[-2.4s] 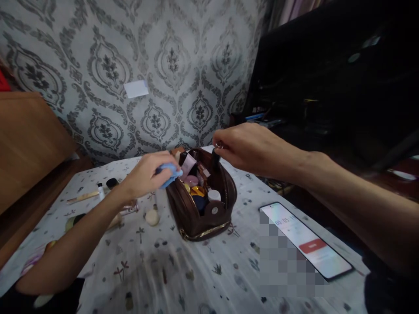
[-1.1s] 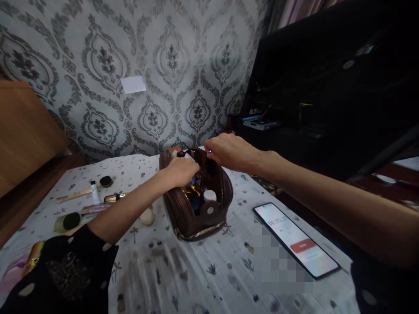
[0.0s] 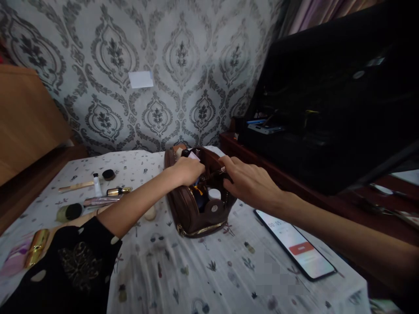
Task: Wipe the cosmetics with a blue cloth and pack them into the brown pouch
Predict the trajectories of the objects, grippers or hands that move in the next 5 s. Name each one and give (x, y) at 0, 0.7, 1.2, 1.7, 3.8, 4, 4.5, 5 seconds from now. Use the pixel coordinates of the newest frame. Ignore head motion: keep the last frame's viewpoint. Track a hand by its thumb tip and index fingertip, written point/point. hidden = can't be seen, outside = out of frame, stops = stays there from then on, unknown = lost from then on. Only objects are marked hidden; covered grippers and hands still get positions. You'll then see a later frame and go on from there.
blue cloth: hidden hidden hidden hidden (198, 180) (192, 181) (191, 172) (182, 169)
brown lip gloss tube: (217, 174) (215, 176) (217, 178) (219, 180) (207, 159) stops
left hand: (193, 173)/(198, 176) (194, 174)/(198, 176) (192, 176)/(199, 177) (193, 175)/(198, 177) (193, 176)/(198, 176) (194, 176)/(200, 172) (202, 165)/(208, 163) (182, 154)/(191, 146)
right hand: (229, 177)/(221, 166) (229, 179)/(221, 174) (225, 179)/(219, 176) (225, 179)/(225, 179) (209, 154)/(208, 156) (212, 158)/(211, 162) (209, 158)/(206, 154) (213, 159)/(210, 158)

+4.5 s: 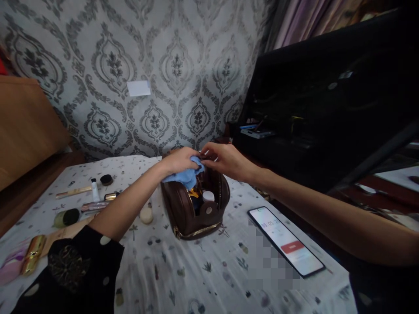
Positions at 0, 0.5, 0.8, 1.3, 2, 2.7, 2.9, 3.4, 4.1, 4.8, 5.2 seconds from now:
blue cloth: (186, 175) (178, 172) (168, 186) (145, 236) (168, 190) (169, 196) (171, 195) (171, 196) (171, 198) (165, 225) (146, 237)
brown lip gloss tube: (201, 164) (200, 164) (202, 167) (202, 170) (201, 174) (206, 177) (199, 179) (187, 184) (196, 186) hidden hidden
left hand: (196, 168)/(202, 167) (177, 158)/(186, 151) (163, 181)/(173, 174) (146, 220)/(159, 213) (165, 196)/(188, 185) (163, 199)/(186, 187) (164, 198)/(188, 186) (165, 197)/(188, 187) (166, 197)/(188, 188) (161, 205)/(170, 186) (141, 230)/(152, 215)
right hand: (203, 162)/(199, 158) (206, 162)/(204, 161) (203, 162)/(201, 160) (200, 168)/(200, 167) (208, 172)/(209, 174) (208, 178)/(203, 180) (202, 179)/(197, 182) (188, 185)/(183, 187) (203, 170)/(196, 175) unknown

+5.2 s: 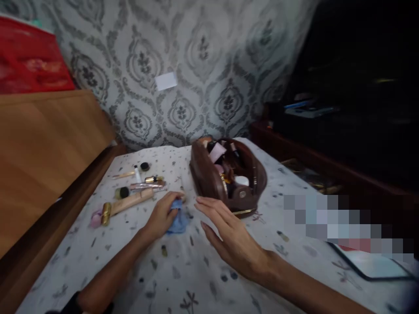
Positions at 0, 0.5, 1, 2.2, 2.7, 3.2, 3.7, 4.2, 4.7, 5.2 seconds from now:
blue cloth: (177, 218) (154, 217) (116, 196) (143, 208) (159, 236) (162, 231) (148, 224) (166, 219) (153, 212) (144, 218)
slim white tube with black cap: (137, 174) (137, 174) (137, 174) (144, 182) (162, 205) (161, 207) (160, 209) (162, 211) (164, 214) (162, 215)
left hand: (173, 212)/(181, 200) (146, 208)/(153, 197) (120, 183)/(117, 179) (146, 190)/(148, 189) (155, 210)/(152, 203) (160, 221)/(167, 214) (140, 203)/(141, 195) (161, 224)/(167, 213) (153, 217)/(156, 206) (147, 208)/(152, 203)
right hand: (204, 220)/(190, 204) (168, 220)/(166, 209) (166, 221)/(163, 214) (165, 221)/(163, 207) (163, 217)/(169, 213) (162, 223)/(166, 221) (163, 219)/(167, 216) (166, 223)/(169, 224) (167, 216)/(169, 214) (167, 211)/(173, 213)

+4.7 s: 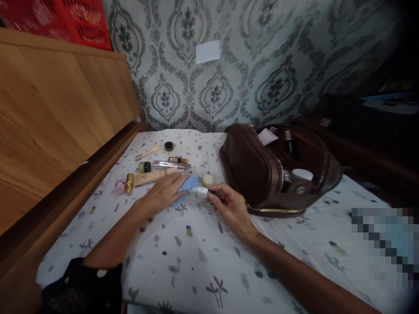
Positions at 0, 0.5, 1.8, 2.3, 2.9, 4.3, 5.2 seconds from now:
blue cloth: (188, 186) (180, 189) (179, 191) (179, 190) (200, 200) (189, 206) (191, 206)
slim white tube with black cap: (200, 190) (198, 190) (197, 189) (197, 189) hidden (210, 191) (299, 115)
left hand: (190, 190)/(191, 181) (186, 179)/(188, 177) (185, 178)/(185, 176) (183, 178)/(185, 176) (203, 203)/(204, 195) (197, 208)/(198, 196) (199, 199)/(194, 201)
right hand: (207, 193)/(207, 192) (212, 187)/(212, 192) (213, 187)/(212, 191) (211, 190)/(212, 191) (210, 194)/(211, 198) (222, 181)/(222, 184) (327, 80)/(328, 81)

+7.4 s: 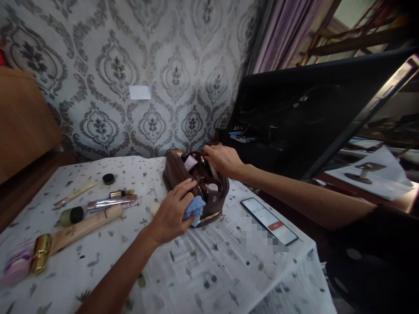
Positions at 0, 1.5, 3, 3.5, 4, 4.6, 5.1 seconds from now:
blue cloth: (194, 208) (194, 211) (126, 215) (100, 218) (116, 201) (67, 196) (63, 205)
long beige cosmetic tube: (87, 227) (87, 227) (87, 227) (112, 211) (128, 212) stops
left hand: (191, 212)/(197, 206) (192, 213)/(197, 206) (125, 215)/(129, 204) (92, 220)/(94, 211) (110, 196)/(110, 190) (68, 201)/(60, 197) (56, 216)/(59, 207)
right hand: (206, 157)/(206, 155) (209, 159)/(204, 160) (142, 235)/(136, 236) (139, 233)/(136, 236) (139, 235)/(135, 237) (141, 234)/(136, 237) (142, 235)/(135, 238)

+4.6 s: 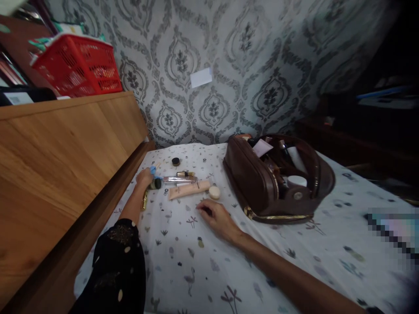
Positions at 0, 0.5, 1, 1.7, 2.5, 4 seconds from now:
blue cloth: (153, 172) (152, 177) (161, 180) (167, 176) (191, 193) (197, 203)
makeup brush with pale handle: (158, 171) (160, 171) (164, 181) (171, 200) (202, 207) (205, 203)
left hand: (154, 175)/(150, 172) (149, 182)/(150, 177) (160, 179)/(159, 177) (169, 174)/(166, 170) (190, 196)/(190, 187) (202, 209)/(204, 202)
right hand: (201, 211)/(197, 211) (202, 211)/(196, 212) (201, 211)/(196, 212) (199, 214)/(194, 206) (203, 210)/(204, 207) (204, 206)/(204, 203)

